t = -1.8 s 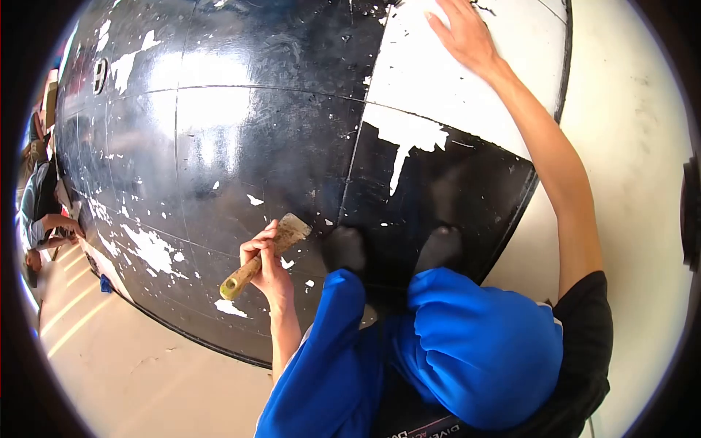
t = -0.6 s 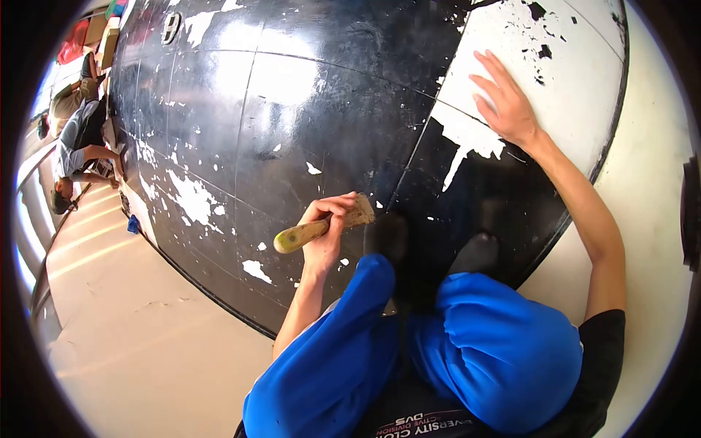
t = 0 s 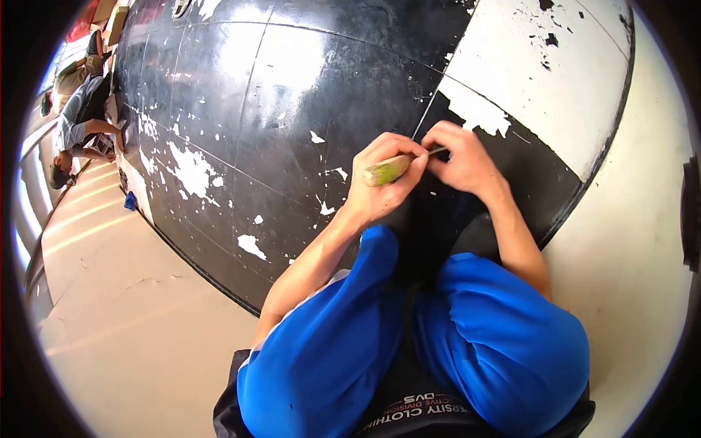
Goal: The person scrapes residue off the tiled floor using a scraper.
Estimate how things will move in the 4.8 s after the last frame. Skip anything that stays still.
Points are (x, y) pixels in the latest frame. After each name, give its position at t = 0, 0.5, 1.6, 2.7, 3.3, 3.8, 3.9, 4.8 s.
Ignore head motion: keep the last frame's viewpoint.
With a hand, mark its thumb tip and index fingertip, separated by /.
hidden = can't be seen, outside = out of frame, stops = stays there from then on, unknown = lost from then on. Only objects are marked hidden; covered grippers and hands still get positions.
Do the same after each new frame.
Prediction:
scraper with yellow-green wooden handle: (410, 163) (457, 151) (481, 133) (497, 121) (497, 124) (498, 135) (490, 124) (491, 115)
left hand: (422, 160)/(422, 150) (461, 167)/(464, 148) (491, 144)/(494, 132) (506, 127)/(497, 104) (506, 132)/(501, 111) (501, 143)/(503, 127) (495, 128)/(491, 115) (498, 114)/(486, 103)
right hand: (432, 157)/(430, 148) (485, 131)/(485, 117) (511, 125)/(507, 118) (515, 131)/(513, 124) (512, 135)/(512, 127) (512, 132)/(521, 108) (508, 136)/(519, 108) (506, 139)/(517, 115)

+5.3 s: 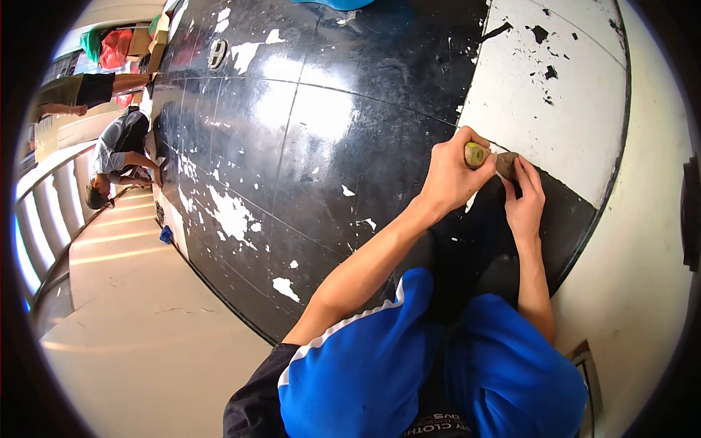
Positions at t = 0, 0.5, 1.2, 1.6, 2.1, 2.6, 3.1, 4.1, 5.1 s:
scraper with yellow-green wooden handle: (492, 160) (492, 157) (484, 154) (492, 161) (493, 161) (491, 160) (494, 156) (495, 154) (580, 179)
left hand: (492, 157)/(481, 148) (495, 153)/(484, 145) (480, 144)/(464, 140) (504, 155)/(487, 150) (504, 156)/(489, 150) (504, 156)/(487, 151) (505, 150)/(490, 144) (512, 148)/(496, 142) (592, 186)/(584, 169)
right hand: (509, 179)/(517, 158) (511, 182)/(524, 165) (507, 188)/(523, 166) (501, 185)/(515, 164) (502, 183)/(516, 161) (503, 183)/(517, 161) (507, 181)/(519, 160) (506, 179)/(519, 160) (564, 204)/(571, 194)

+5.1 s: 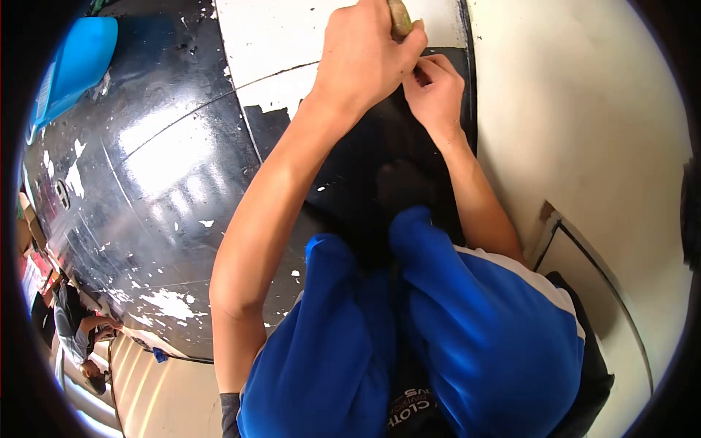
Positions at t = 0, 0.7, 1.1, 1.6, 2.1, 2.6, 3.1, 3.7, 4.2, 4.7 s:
scraper with yellow-green wooden handle: (403, 30) (268, 85) (320, 66) (434, 42) (408, 46) (438, 37) (373, 58) (273, 104) (291, 87) (289, 88)
left hand: (415, 26)/(388, 14) (282, 66)/(257, 73) (332, 48)/(303, 48) (453, 26)/(426, 18) (435, 30)/(405, 26) (462, 22)/(439, 17) (394, 39)/(366, 37) (272, 99)/(254, 97) (295, 78)/(274, 79) (293, 76)/(274, 77)
right hand: (409, 69)/(412, 53) (312, 99)/(306, 74) (349, 85)/(348, 59) (445, 70)/(450, 50) (429, 75)/(432, 54) (451, 68)/(460, 51) (407, 81)/(413, 55) (308, 109)/(305, 78) (326, 101)/(327, 70) (326, 100)/(328, 71)

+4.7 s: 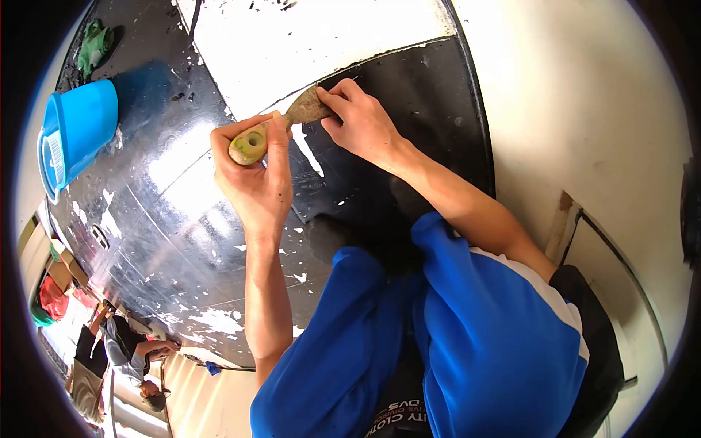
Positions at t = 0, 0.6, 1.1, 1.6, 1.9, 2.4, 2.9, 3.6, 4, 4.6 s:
scraper with yellow-green wooden handle: (283, 123) (294, 137) (306, 137) (307, 140) (306, 135) (308, 149) (280, 136) (278, 129) (280, 129) (313, 138)
left hand: (276, 118)/(260, 122) (296, 135)/(272, 144) (312, 141)/(288, 149) (312, 144)/(288, 153) (312, 140)/(287, 150) (307, 152)/(284, 158) (267, 135)/(250, 128) (263, 122)/(252, 120) (270, 122)/(254, 120) (321, 140)/(309, 136)
right hand: (325, 120)/(320, 93) (338, 108)/(320, 93) (347, 104)/(321, 86) (348, 107)/(321, 89) (348, 103)/(321, 86) (344, 121)/(325, 100) (324, 126)/(316, 97) (329, 121)/(322, 94) (332, 122)/(322, 94) (349, 103)/(331, 90)

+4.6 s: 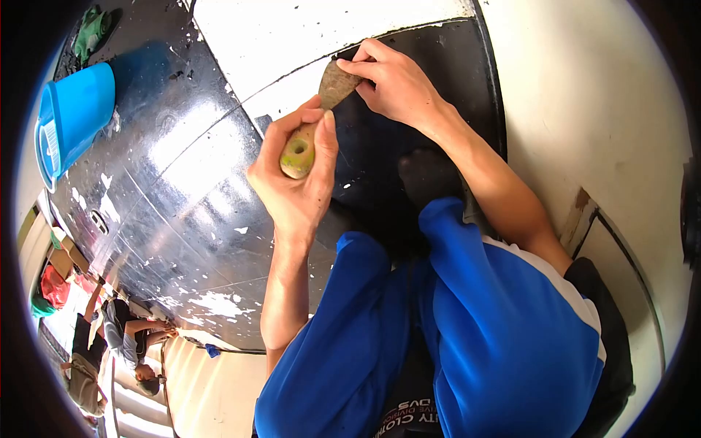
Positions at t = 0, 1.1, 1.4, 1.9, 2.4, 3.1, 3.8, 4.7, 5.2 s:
left hand: (328, 117)/(315, 113) (331, 126)/(324, 117) (322, 123)/(316, 116) (330, 124)/(323, 116) (335, 128)/(328, 120) stops

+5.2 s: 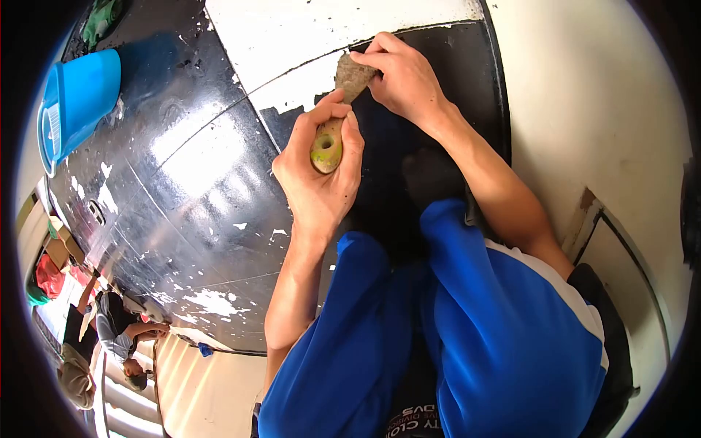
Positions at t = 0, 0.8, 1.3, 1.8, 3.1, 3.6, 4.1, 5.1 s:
scraper with yellow-green wooden handle: (342, 108) (339, 116) (337, 123) (335, 119) (334, 119) (333, 124) (336, 125) (331, 116)
left hand: (347, 122)/(342, 113) (344, 124)/(337, 116) (342, 131)/(335, 124) (340, 129)/(334, 122) (336, 130)/(330, 125) (333, 129)/(329, 124) (338, 138)/(334, 133) (331, 120)/(327, 119)

